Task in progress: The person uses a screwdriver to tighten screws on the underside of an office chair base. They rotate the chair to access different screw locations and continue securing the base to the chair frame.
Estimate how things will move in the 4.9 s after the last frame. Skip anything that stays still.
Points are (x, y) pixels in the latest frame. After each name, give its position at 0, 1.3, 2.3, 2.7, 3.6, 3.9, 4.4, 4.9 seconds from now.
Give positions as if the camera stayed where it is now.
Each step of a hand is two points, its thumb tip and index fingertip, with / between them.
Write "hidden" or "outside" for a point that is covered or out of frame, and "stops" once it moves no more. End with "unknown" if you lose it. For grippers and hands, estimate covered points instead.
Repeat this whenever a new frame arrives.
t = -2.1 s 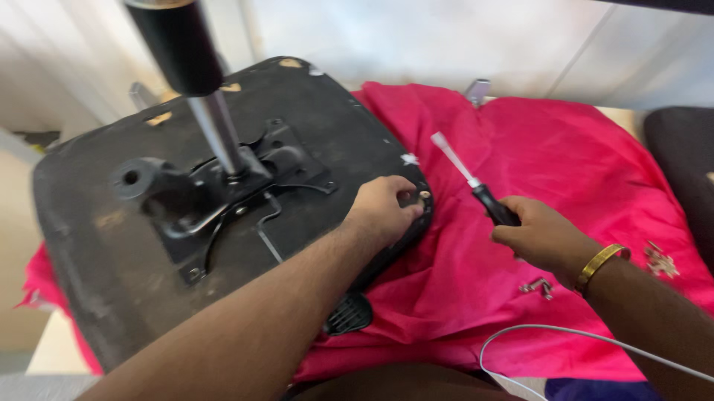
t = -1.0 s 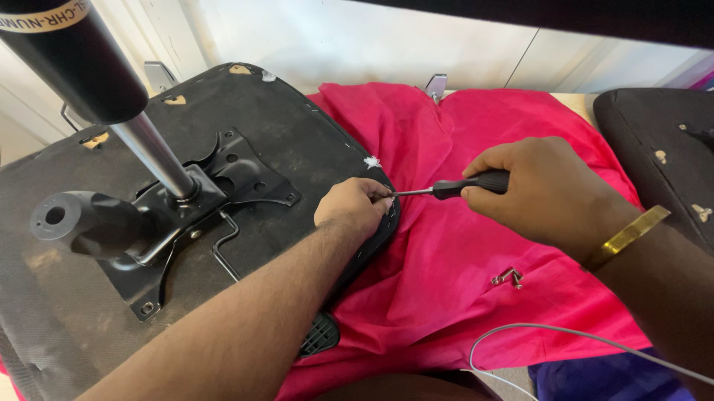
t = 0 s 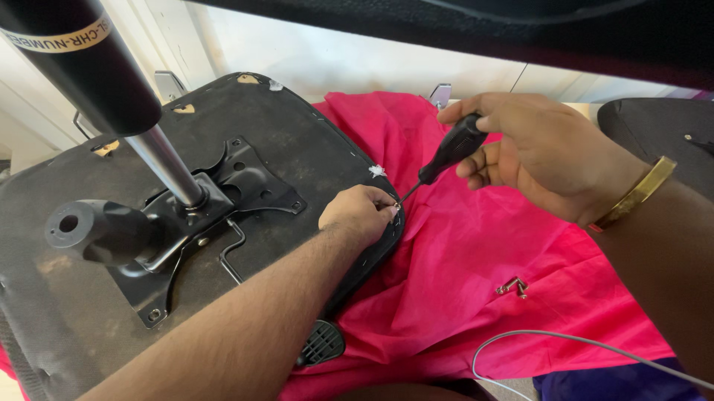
black-handled screwdriver: (444, 158) (437, 151) (426, 149) (428, 145) (427, 150) (432, 155) (434, 145) (428, 138)
left hand: (393, 213)/(394, 210) (390, 218)/(397, 200) (388, 222)/(394, 197) (390, 225)/(393, 199) (391, 240)/(391, 199) (392, 237)/(391, 200) (390, 231)/(390, 201) (388, 231)/(387, 199)
right hand: (475, 114)/(438, 117) (472, 115)/(456, 108) (454, 100)/(435, 92) (468, 100)/(446, 89) (456, 119)/(441, 96) (454, 126)/(453, 107) (469, 116)/(440, 93) (463, 100)/(437, 94)

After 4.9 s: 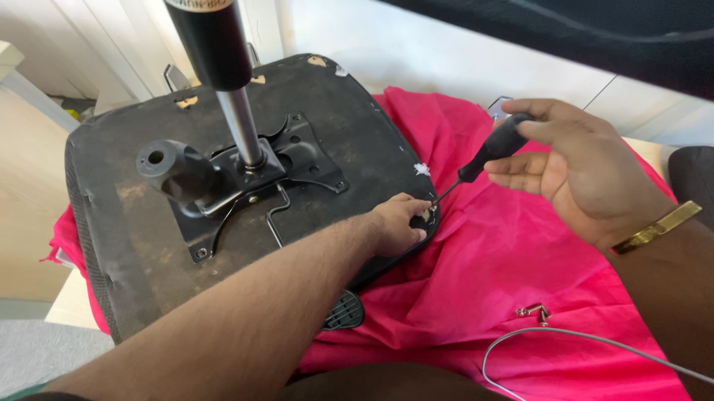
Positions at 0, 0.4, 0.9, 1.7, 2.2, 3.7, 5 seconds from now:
black-handled screwdriver: (486, 156) (480, 160) (477, 161) (481, 166) (467, 167) (474, 171) (478, 164)
right hand: (532, 127)/(506, 116) (521, 122)/(511, 120) (519, 124)/(508, 125) (536, 126)/(508, 123) (496, 134)/(481, 127) (505, 132)/(508, 132) (516, 136)/(497, 133)

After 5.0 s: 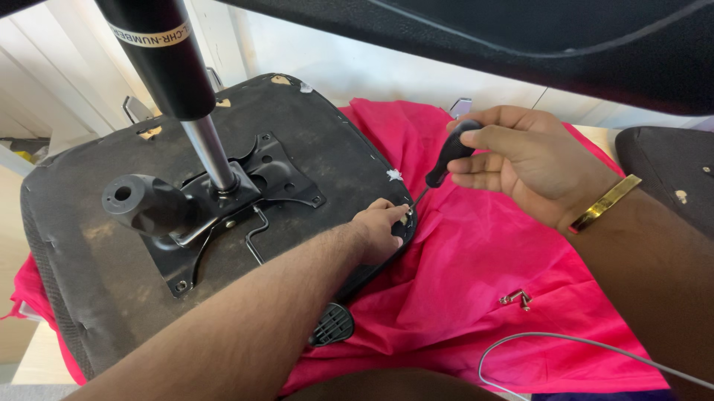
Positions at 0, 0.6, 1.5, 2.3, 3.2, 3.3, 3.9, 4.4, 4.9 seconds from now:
right hand: (476, 133)/(458, 131) (474, 131)/(466, 127) (469, 119)/(462, 118) (486, 123)/(466, 125) (483, 126)/(455, 124) (478, 123)/(457, 125) (466, 129)/(475, 136) (482, 123)/(466, 130) (487, 125)/(465, 126)

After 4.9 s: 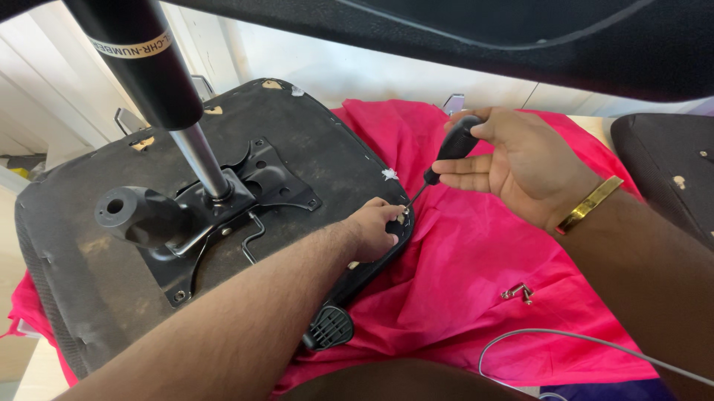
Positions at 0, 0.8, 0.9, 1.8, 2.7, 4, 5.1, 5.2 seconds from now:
right hand: (476, 122)/(454, 123) (462, 134)/(454, 118) (458, 136)/(451, 131) (466, 133)/(462, 120) (464, 144)/(455, 115) (457, 143)/(454, 128) (457, 141)/(459, 127) (461, 134)/(465, 123)

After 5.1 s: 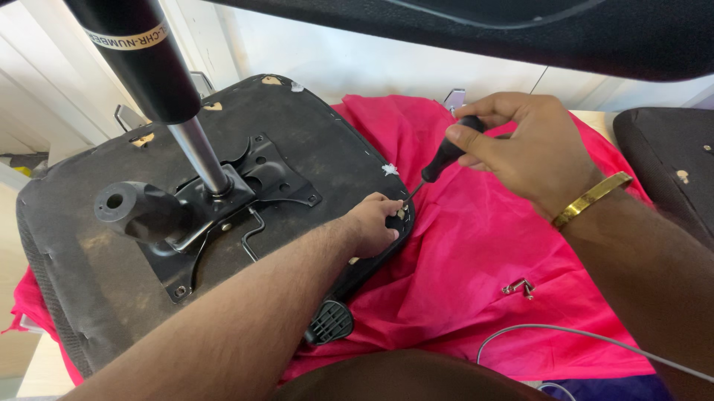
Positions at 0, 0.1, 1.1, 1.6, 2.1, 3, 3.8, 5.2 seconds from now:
right hand: (455, 134)/(457, 121) (459, 128)/(463, 117) (451, 131)/(445, 120) (447, 134)/(453, 126) (470, 137)/(449, 128) (434, 148)/(431, 142) (438, 147)/(433, 138) (476, 124)/(451, 126)

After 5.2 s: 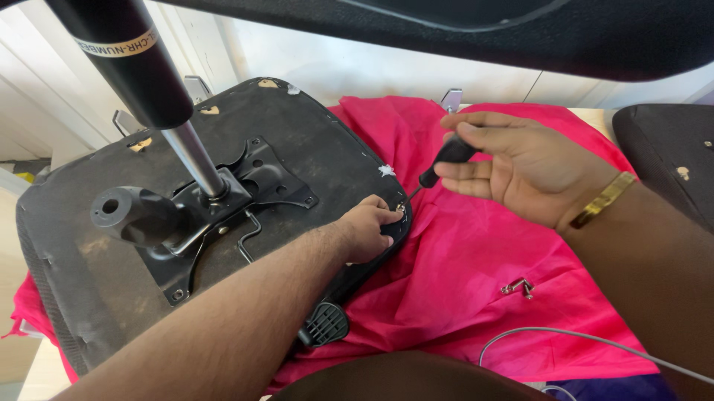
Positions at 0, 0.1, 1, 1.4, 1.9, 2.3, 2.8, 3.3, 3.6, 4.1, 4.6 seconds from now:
black-handled screwdriver: (441, 166) (441, 162) (438, 169) (435, 163) (437, 170) (436, 162) (443, 162) (436, 163) (441, 169) (441, 173) (448, 178)
right hand: (469, 124)/(445, 126) (475, 125)/(446, 124) (468, 133)/(445, 138) (455, 125)/(441, 116) (449, 135)/(457, 148) (466, 128)/(438, 128) (462, 131)/(465, 135) (445, 128)/(441, 134) (450, 188)/(430, 161) (443, 179)/(448, 167) (459, 190)/(453, 176)

